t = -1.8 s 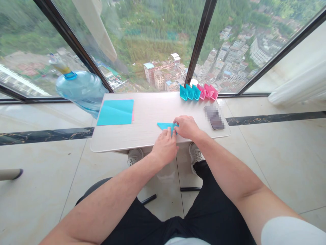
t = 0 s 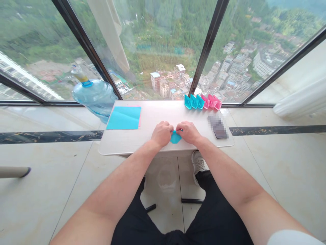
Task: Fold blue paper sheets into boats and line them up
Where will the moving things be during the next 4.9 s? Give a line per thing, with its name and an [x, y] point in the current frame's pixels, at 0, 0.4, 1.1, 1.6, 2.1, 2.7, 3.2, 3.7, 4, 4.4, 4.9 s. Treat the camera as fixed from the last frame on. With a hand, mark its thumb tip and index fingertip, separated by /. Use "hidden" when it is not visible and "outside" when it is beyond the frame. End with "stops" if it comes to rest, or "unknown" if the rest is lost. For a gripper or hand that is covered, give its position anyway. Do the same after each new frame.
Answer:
left hand: [172, 132]/[172, 133] [168, 131]/[169, 134] [162, 131]/[165, 133] [162, 135]/[164, 137] [172, 140]/[173, 133] [172, 138]/[174, 136] [171, 138]/[174, 137] [171, 136]/[173, 134] [171, 136]/[165, 129] [170, 136]/[164, 129] [171, 137]/[166, 124]
right hand: [178, 131]/[177, 132] [180, 131]/[179, 133] [181, 132]/[180, 133] [184, 134]/[183, 136] [184, 136]/[180, 135] [185, 135]/[182, 135] [187, 136]/[185, 136] [181, 137]/[178, 132] [182, 135]/[181, 130] stops

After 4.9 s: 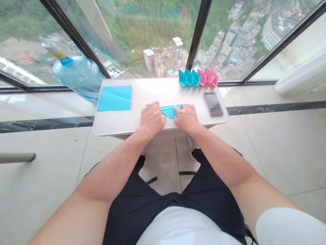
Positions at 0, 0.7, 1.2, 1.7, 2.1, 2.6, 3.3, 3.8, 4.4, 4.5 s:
folded blue paper: [170, 112] [166, 111] [164, 99] [167, 117] [167, 118] [167, 118] [167, 119] stops
left hand: [164, 117]/[160, 104] [163, 117]/[161, 109] [155, 97]/[153, 93] [164, 113]/[165, 114] [158, 114]/[160, 115] [157, 113]/[159, 114] [159, 114]/[160, 115] [154, 115]/[160, 117] [152, 115]/[156, 117] [152, 116]/[156, 116]
right hand: [177, 116]/[175, 110] [169, 118]/[171, 115] [173, 101]/[171, 104] [171, 110]/[169, 109] [174, 112]/[173, 113] [174, 112]/[173, 113] [172, 113]/[171, 114] [174, 115]/[170, 117] stops

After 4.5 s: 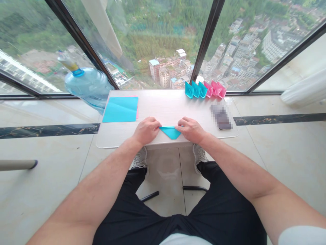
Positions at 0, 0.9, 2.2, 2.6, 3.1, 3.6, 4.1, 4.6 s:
folded blue paper: [172, 133] [172, 132] [175, 132] [177, 132] [174, 131] [171, 123] stops
left hand: [157, 127]/[161, 128] [164, 131]/[161, 130] [168, 133]/[174, 128] [170, 134]/[176, 128] [170, 133]/[175, 126] [169, 130]/[171, 120] [170, 130]/[171, 120] [168, 130]/[164, 118]
right hand: [181, 128]/[176, 130] [181, 128]/[177, 130] [184, 129]/[179, 129] [192, 130]/[184, 126] [181, 132]/[176, 126] [178, 126]/[174, 121] [177, 126]/[173, 120] [184, 123]/[182, 123]

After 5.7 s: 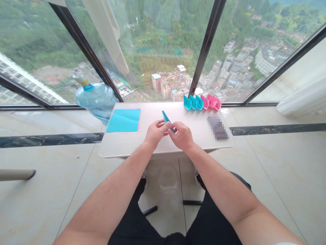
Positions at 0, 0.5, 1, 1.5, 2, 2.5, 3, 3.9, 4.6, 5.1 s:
folded blue paper: [167, 120] [168, 127] [167, 127] [167, 132] [170, 136] [169, 138] [168, 138] [168, 140] [161, 133] [168, 128]
left hand: [170, 123]/[168, 121] [169, 130]/[170, 124] [166, 129]/[168, 128] [168, 131]/[172, 130] [171, 130]/[175, 128] [171, 128]/[168, 124] [170, 129]/[168, 126] [167, 127]/[169, 125] [161, 125]/[162, 122] [169, 127]/[168, 123]
right hand: [171, 129]/[170, 130] [172, 130]/[167, 130] [173, 127]/[174, 122] [171, 126]/[169, 124] [175, 129]/[172, 126] [174, 129]/[171, 126] [173, 131]/[170, 127] [171, 127]/[172, 126] [169, 139]/[163, 138] [172, 130]/[173, 132]

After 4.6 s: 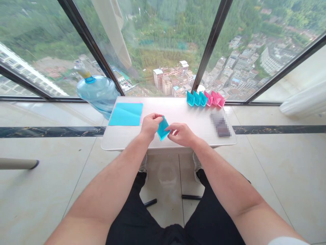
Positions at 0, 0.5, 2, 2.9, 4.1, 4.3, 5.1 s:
folded blue paper: [163, 129] [171, 123] [171, 128] [172, 129] [172, 124] stops
left hand: [163, 120]/[164, 117] [171, 122]/[171, 118] [171, 122]/[172, 123] [172, 123]/[171, 125] [168, 126]/[168, 127] [166, 124]/[165, 125] [168, 119]/[165, 120]
right hand: [170, 135]/[165, 133] [175, 126]/[175, 128] [172, 121]/[175, 124] [174, 123]/[175, 124] [177, 125]/[176, 128] [176, 124]/[175, 126] [175, 120]/[177, 124]

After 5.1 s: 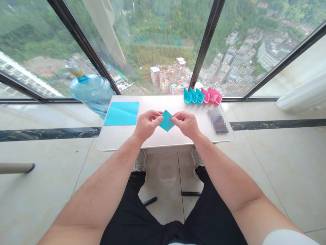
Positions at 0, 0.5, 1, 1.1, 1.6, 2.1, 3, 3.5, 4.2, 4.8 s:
folded blue paper: [167, 121] [165, 125] [165, 125] [165, 125] [165, 125] [164, 127] [168, 116] [173, 117] [168, 114] [169, 114]
right hand: [172, 118]/[174, 122] [169, 121]/[170, 124] [169, 122]/[170, 125] [169, 122]/[170, 124] [169, 122]/[170, 125] [171, 126]/[173, 129] [170, 118]/[172, 115] [173, 117]/[173, 113] [176, 113]/[178, 109] [177, 115]/[178, 112]

